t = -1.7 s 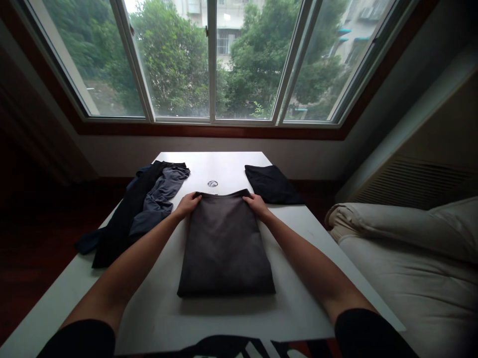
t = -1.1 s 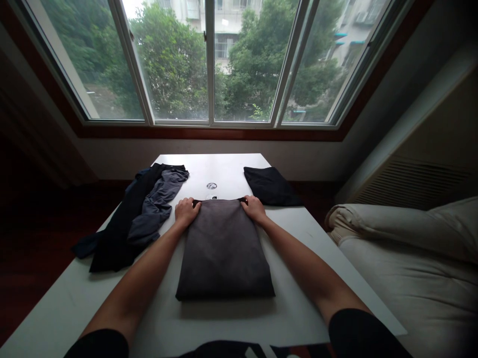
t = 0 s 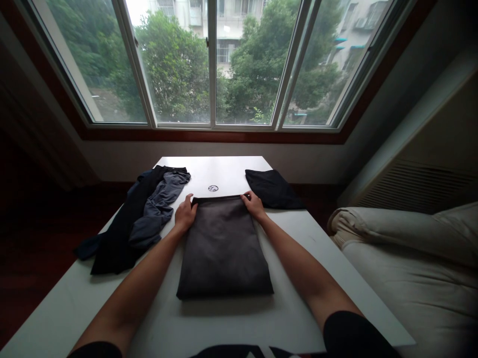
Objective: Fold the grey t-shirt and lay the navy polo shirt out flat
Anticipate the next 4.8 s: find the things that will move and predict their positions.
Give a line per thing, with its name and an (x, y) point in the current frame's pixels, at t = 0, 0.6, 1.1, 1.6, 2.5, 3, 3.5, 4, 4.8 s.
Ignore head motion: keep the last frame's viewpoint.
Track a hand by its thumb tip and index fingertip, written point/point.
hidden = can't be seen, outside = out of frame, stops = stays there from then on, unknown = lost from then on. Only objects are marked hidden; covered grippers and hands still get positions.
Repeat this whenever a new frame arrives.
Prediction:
left hand: (196, 205)/(192, 195) (213, 217)/(214, 207) (224, 226)/(223, 212) (207, 211)/(209, 202) (198, 207)/(202, 205) (201, 205)/(201, 199) (219, 221)/(220, 209) (207, 211)/(205, 202) (211, 214)/(210, 204)
right hand: (243, 196)/(244, 197) (217, 220)/(218, 208) (232, 209)/(234, 199) (219, 220)/(216, 209) (220, 221)/(217, 210) (229, 213)/(229, 203) (226, 215)/(221, 208) (222, 220)/(219, 209) (221, 219)/(217, 209)

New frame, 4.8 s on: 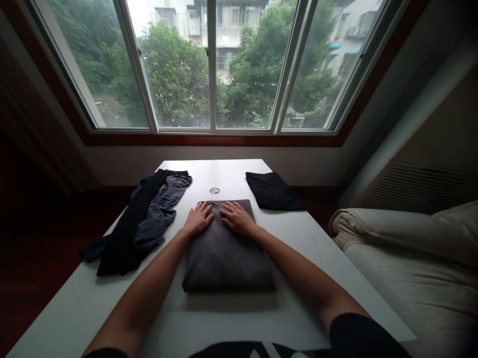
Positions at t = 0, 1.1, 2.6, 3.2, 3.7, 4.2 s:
folded grey t-shirt: (227, 242) (227, 242) (227, 242) (228, 242) (225, 223) (224, 223)
left hand: (213, 216)/(213, 206) (220, 215)/(218, 206) (207, 214)/(203, 203) (205, 217)/(208, 213) (200, 204)/(201, 196) (205, 212)/(206, 206)
right hand: (223, 221)/(219, 211) (230, 215)/(226, 209) (244, 211)/(243, 212) (248, 217)/(243, 218) (243, 205)/(238, 201) (232, 213)/(229, 211)

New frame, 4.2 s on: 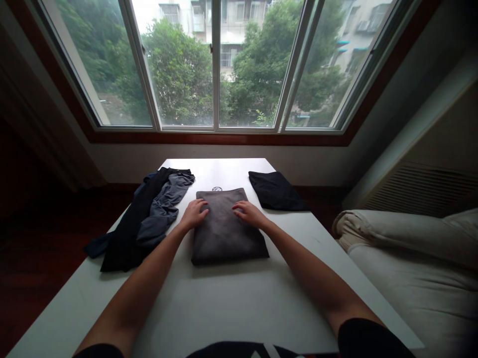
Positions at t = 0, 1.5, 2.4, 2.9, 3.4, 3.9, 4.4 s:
left hand: (207, 211)/(208, 204) (197, 253)/(216, 245) (189, 240)/(195, 236) (188, 240)/(197, 234) (191, 252)/(201, 247) (197, 253)/(203, 250) (192, 253)/(199, 252)
right hand: (235, 213)/(231, 210) (260, 255)/(246, 245) (227, 265)/(216, 251) (216, 263)/(207, 244) stops

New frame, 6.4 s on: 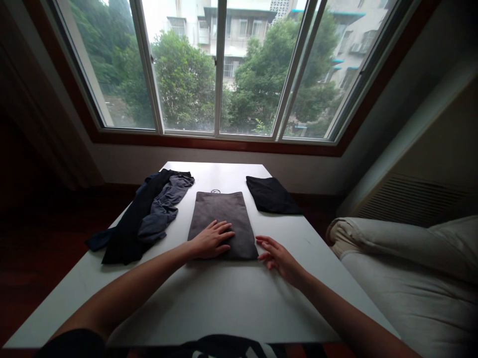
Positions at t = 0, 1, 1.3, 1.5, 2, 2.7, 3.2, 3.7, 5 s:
left hand: (230, 249)/(236, 234) (229, 246)/(233, 230) (229, 245)/(233, 231) (231, 247)/(232, 230) (232, 249)/(232, 229) (232, 249)/(232, 229) (210, 224)/(211, 214) (212, 226)/(211, 215) (192, 256)/(205, 242)
right hand: (261, 244)/(255, 238) (251, 247)/(242, 246) (246, 244)/(237, 245) (247, 246)/(239, 250) (256, 248)/(249, 253) (258, 240)/(254, 243) (221, 234)/(219, 223) (227, 241)/(230, 225) (252, 255)/(241, 245)

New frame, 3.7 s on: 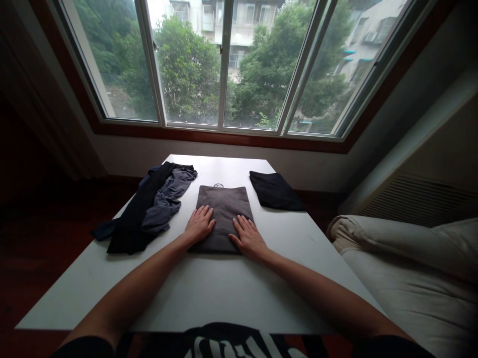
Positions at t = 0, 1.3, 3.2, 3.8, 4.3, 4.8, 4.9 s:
folded grey t-shirt: (223, 216) (224, 217) (284, 165) (278, 182) stops
left hand: (215, 220)/(214, 210) (195, 249)/(208, 236) (264, 172)/(267, 172) (266, 194)/(269, 195) (271, 208)/(270, 201) (268, 219)/(274, 215) (267, 220)/(274, 215)
right hand: (230, 235)/(234, 220) (255, 250)/(244, 240) unknown

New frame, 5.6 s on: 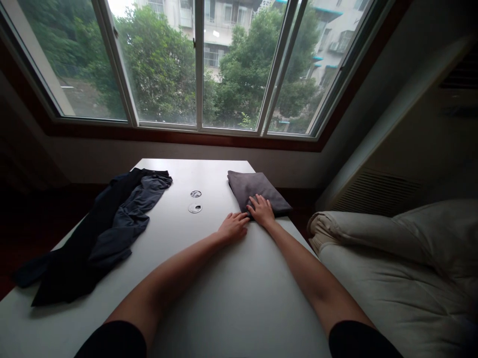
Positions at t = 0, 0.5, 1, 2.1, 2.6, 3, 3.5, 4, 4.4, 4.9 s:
navy polo shirt with white trim: (127, 221) (127, 214) (163, 231) (189, 238) (186, 236) (185, 232) (184, 234) (183, 233) (188, 227) (189, 228)
left hand: (245, 231)/(251, 221) (162, 206)/(159, 196) (197, 234)/(197, 228) (170, 203)/(167, 209) (144, 203)/(143, 205) (136, 204)/(133, 201) (162, 211)/(159, 206) (158, 214)/(156, 215) (154, 207)/(153, 209) (171, 215)/(167, 217)
right hand: (250, 205)/(250, 197) (249, 202)/(249, 199) (209, 206)/(207, 205) (221, 203)/(221, 202) (229, 197)/(226, 198) unknown

